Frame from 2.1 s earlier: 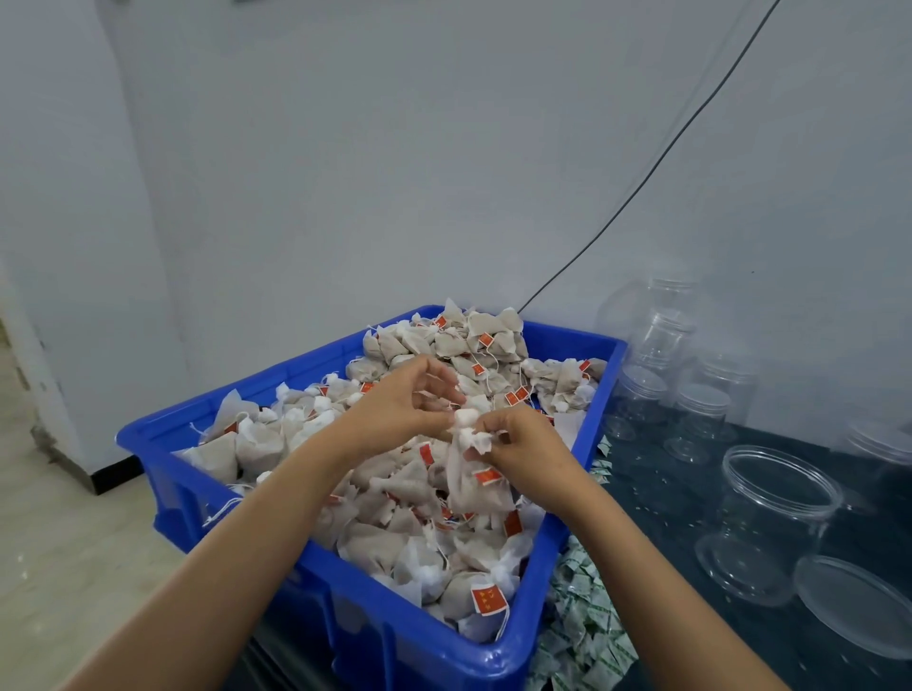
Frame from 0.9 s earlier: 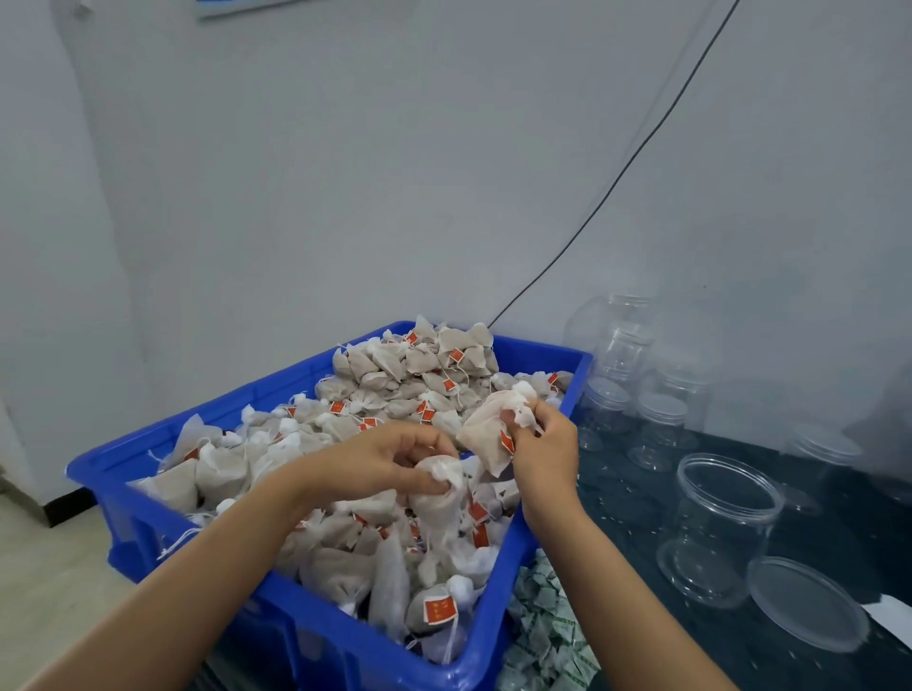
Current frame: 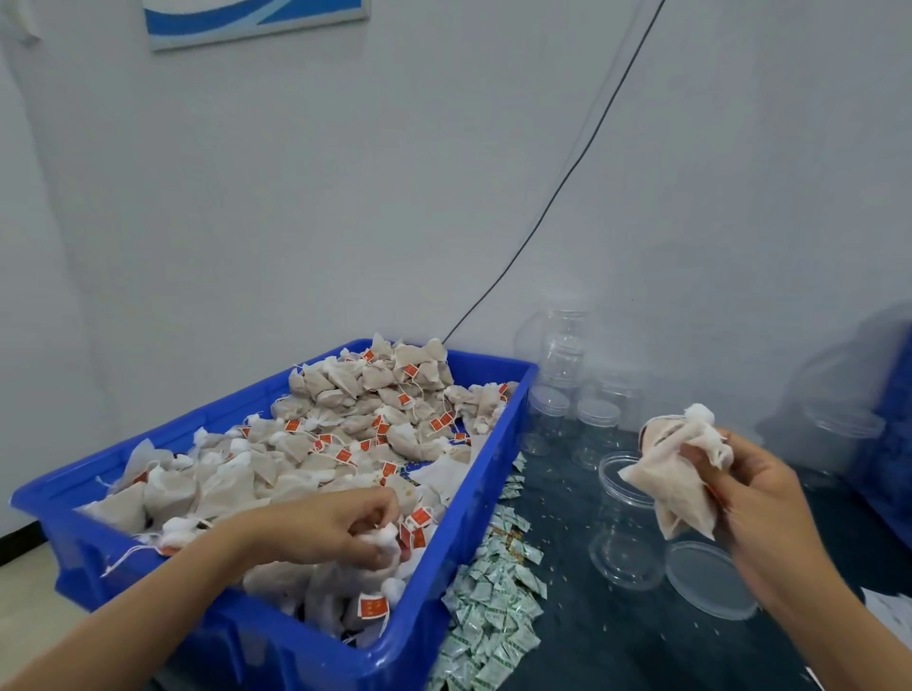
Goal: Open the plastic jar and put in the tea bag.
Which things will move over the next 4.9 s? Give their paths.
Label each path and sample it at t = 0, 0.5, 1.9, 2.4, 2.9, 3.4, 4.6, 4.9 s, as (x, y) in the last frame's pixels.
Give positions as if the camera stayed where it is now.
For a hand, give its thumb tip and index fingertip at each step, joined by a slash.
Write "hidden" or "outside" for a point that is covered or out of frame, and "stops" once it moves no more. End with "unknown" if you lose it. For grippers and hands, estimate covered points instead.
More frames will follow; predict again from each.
bunch of white tea bags: (675, 469) (690, 489) (796, 435) (784, 434) (727, 446) (683, 460) (704, 434) (706, 443)
white tea bags with orange tags: (373, 556) (383, 591) (618, 461) (641, 473) (629, 550) stops
left hand: (396, 550)/(390, 535) (407, 587)/(403, 580) (672, 457)/(657, 446) (656, 444)/(655, 403) (637, 435)/(653, 431) (675, 417)/(687, 416) (675, 454)/(644, 452) (650, 472)/(638, 449)
right hand: (685, 451)/(669, 441) (703, 472)/(685, 462) (815, 414)/(796, 399) (794, 412)/(779, 404) (736, 420)/(725, 412) (683, 433)/(667, 427) (728, 411)/(722, 402) (723, 418)/(718, 418)

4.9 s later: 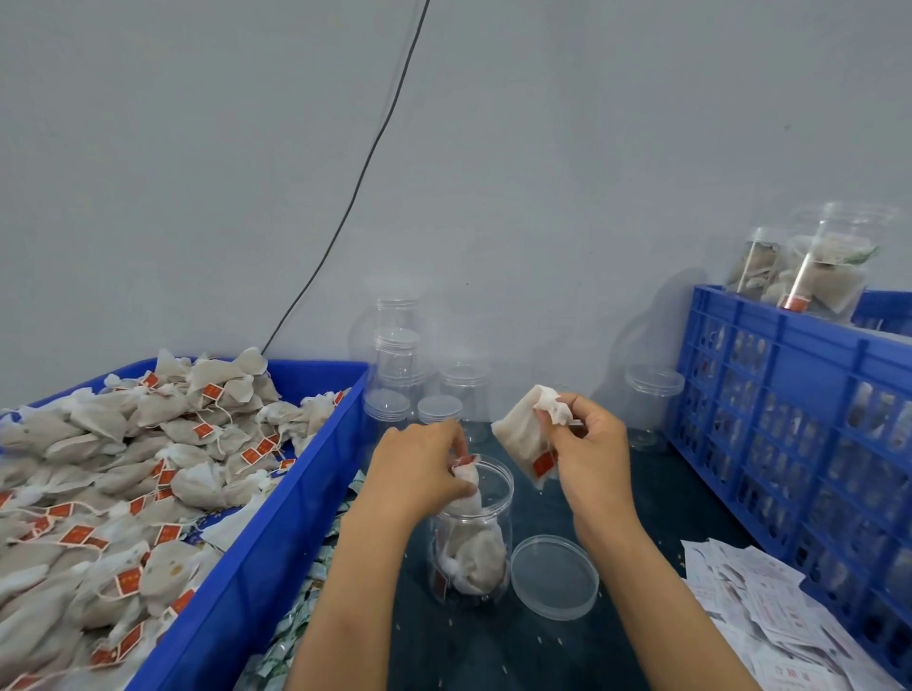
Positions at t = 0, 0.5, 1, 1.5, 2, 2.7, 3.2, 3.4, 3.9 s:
bunch of white tea bags: (530, 432) (522, 424) (483, 473) (470, 535) stops
small green desiccant packet: hidden hidden hidden hidden hidden (366, 600) (389, 490) (466, 453) hidden
left hand: (482, 474)/(469, 449) (487, 480)/(463, 487) (425, 455)/(463, 461) (397, 448)/(435, 453) (371, 448)/(416, 449) (360, 608)/(377, 585) (374, 498)/(381, 489) (443, 454)/(458, 445) (472, 473)/(475, 476)
right hand: (544, 400)/(536, 402) (535, 403)/(533, 392) (493, 444)/(484, 444) (471, 491)/(467, 507) (570, 451)/(529, 456) (657, 558)/(620, 538) (627, 557)/(625, 530) (607, 560)/(621, 538) (631, 541)/(632, 559)

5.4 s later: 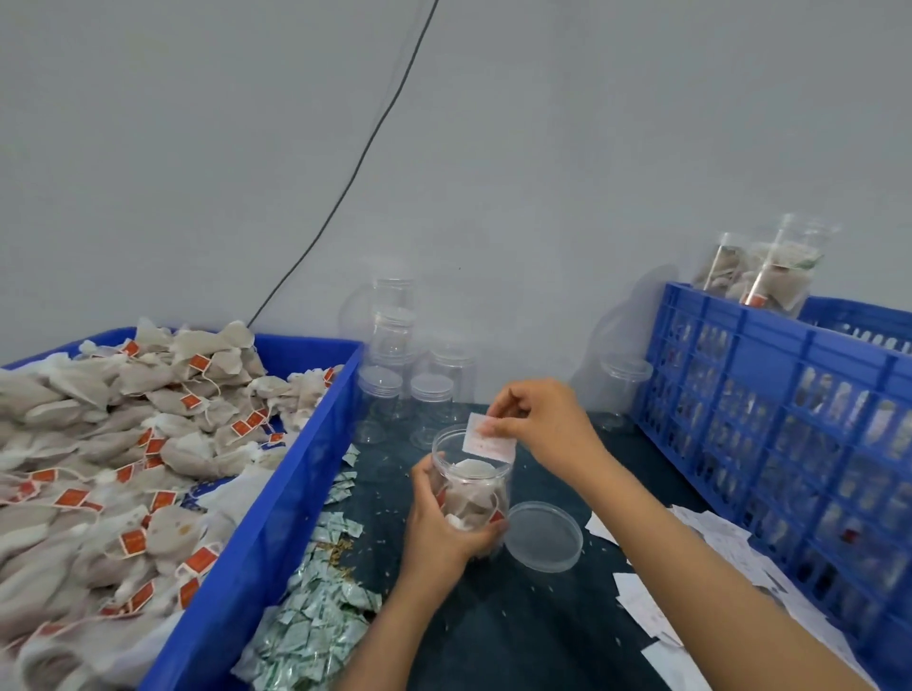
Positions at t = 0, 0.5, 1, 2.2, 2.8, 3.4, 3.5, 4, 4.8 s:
clear plastic jar: (472, 492) (472, 491) (473, 487) (512, 498) (509, 480) (510, 506) (508, 500) (507, 477) (500, 485)
clear plastic lid: (543, 536) (543, 536) (543, 536) (542, 470) (567, 456) (546, 465) (546, 461) (539, 443) (549, 460)
bunch of white tea bags: (472, 494) (473, 499) (472, 497) (506, 506) (499, 491) (503, 513) (500, 509) (497, 488) (489, 494)
white tea bags with orange tags: hidden hidden hidden (500, 529) (484, 510) (491, 537) (488, 533) (483, 516) (476, 516)
white printed paper slip: (490, 437) (463, 480) (461, 476) hidden (535, 463) (527, 472) (524, 468) (522, 448) (522, 466)
left hand: (508, 529)/(456, 461) (513, 528)/(458, 457) (512, 530)/(456, 456) (548, 555)/(497, 468) (498, 476)/(515, 484) (481, 478)/(538, 513) (474, 474)/(529, 506) (461, 467)/(508, 476) (464, 473)/(496, 478)
right hand: (475, 431)/(487, 424) (452, 455)/(457, 461) (521, 576)/(529, 475) (506, 487)/(517, 420) (553, 468)/(548, 401) (534, 477)/(510, 419) (530, 473)/(508, 416) (550, 470)/(565, 388) (538, 456)/(560, 414)

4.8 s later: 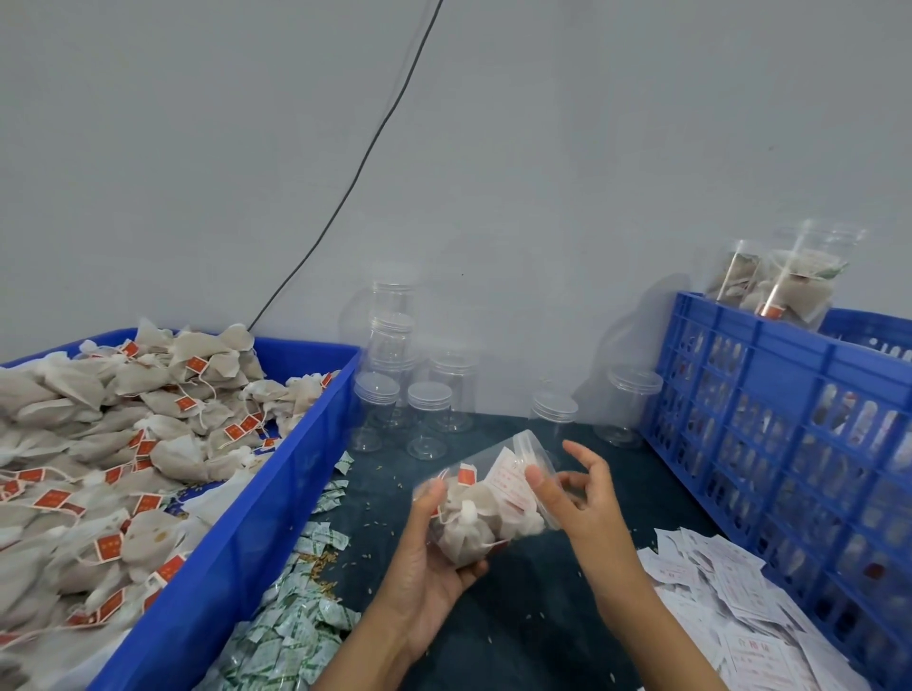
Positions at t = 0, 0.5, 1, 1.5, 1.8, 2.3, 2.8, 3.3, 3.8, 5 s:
clear plastic jar: (489, 500) (495, 507) (495, 502) (501, 500) (502, 491) (557, 465) (761, 327) outside outside hidden
clear plastic lid: (542, 476) (551, 489) (549, 478) (562, 468) (566, 462) (588, 404) (780, 245) outside outside hidden
bunch of white tea bags: (477, 510) (483, 517) (482, 511) (492, 509) (493, 500) (555, 478) (764, 338) outside outside hidden
white tea bags with orange tags: (463, 533) (470, 538) (469, 534) (480, 532) (480, 522) (545, 509) (753, 372) outside outside hidden
white printed paper slip: (512, 482) (521, 491) (515, 483) (525, 479) (527, 470) (571, 433) (754, 282) hidden hidden hidden
left hand: (451, 486)/(487, 493) (461, 490)/(494, 501) (456, 482)/(498, 496) (461, 485)/(497, 476) (455, 476)/(476, 459) (557, 572)/(506, 460) (818, 421)/(723, 308) outside outside (853, 277)/(908, 265)
right hand: (527, 472)/(556, 426) (524, 470)/(548, 425) (519, 485)/(533, 430) (542, 466)/(541, 420) (543, 467)/(548, 413) (548, 417)/(583, 359) (745, 269)/(777, 190) outside outside outside/(893, 268)

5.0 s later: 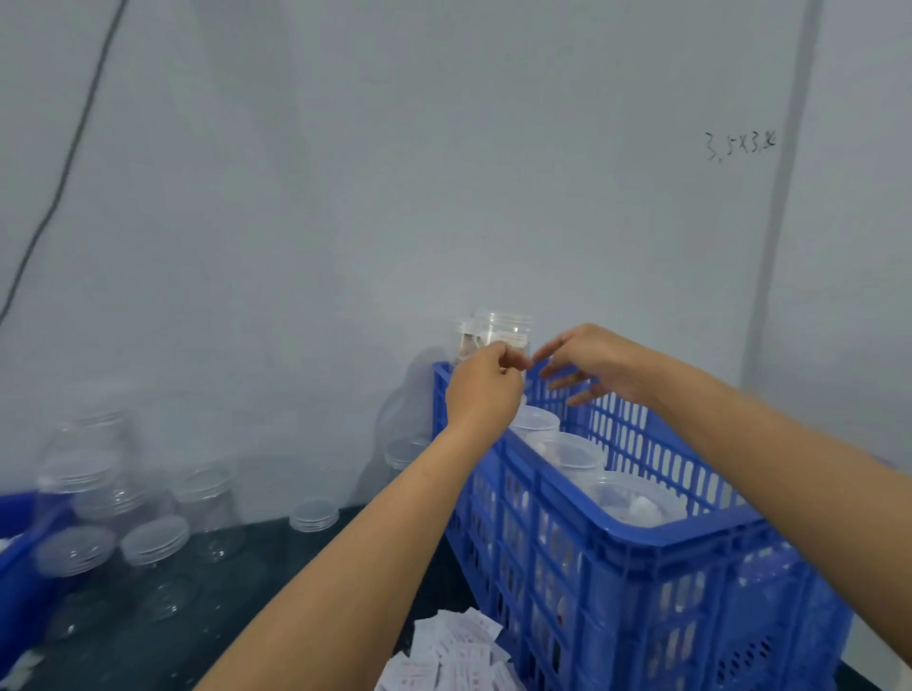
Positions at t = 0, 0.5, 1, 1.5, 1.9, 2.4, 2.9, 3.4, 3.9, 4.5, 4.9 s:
clear plastic jar: (406, 467) (406, 467) (406, 467) (405, 484) (392, 488) (340, 572) (215, 663) outside outside outside outside
clear plastic lid: (408, 450) (408, 450) (408, 450) (408, 451) (396, 453) (361, 518) (234, 603) (255, 635) (257, 623) (275, 616) (296, 598)
left hand: (502, 375)/(532, 365) (282, 491)/(300, 477) (289, 566)/(277, 537) (326, 571)/(281, 515) (314, 573)/(279, 518) (261, 608)/(262, 563) outside/(174, 625) outside/(188, 654) outside/(183, 654) outside/(198, 683) outside
right hand: (554, 365)/(531, 362) (375, 477)/(372, 480) (400, 494)/(411, 468) (376, 473)/(431, 442) (370, 476)/(410, 444) (324, 566)/(365, 505) (178, 686)/(238, 593) (195, 668)/(239, 593) (205, 666)/(295, 572) (225, 654)/(287, 579) (281, 633)/(251, 590)

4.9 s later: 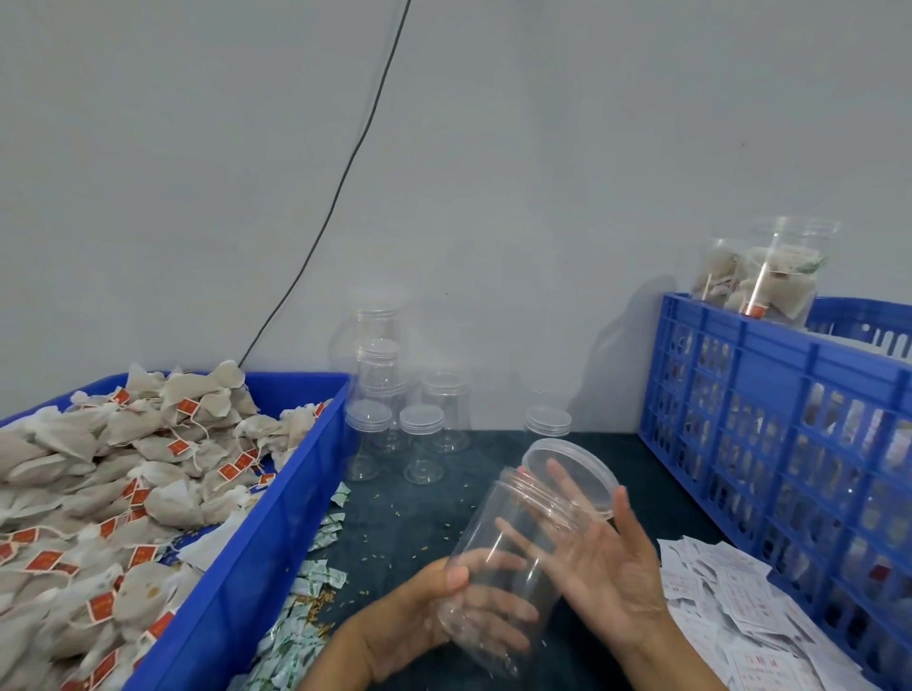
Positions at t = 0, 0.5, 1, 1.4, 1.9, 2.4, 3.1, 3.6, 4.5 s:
clear plastic jar: (509, 570) (474, 542) (466, 548) stops
clear plastic lid: (571, 477) (567, 521) (537, 543) (548, 563) stops
left hand: (503, 587)/(522, 566) (506, 599)/(454, 521) (483, 623)/(436, 514) (395, 583)/(383, 515) (5, 586)/(47, 545) outside outside (1, 586)/outside outside
right hand: (607, 486)/(536, 459) (576, 543)/(559, 469) (518, 588)/(511, 486) (526, 465)/(506, 430) (47, 588)/(25, 586) outside outside outside/(24, 631) outside

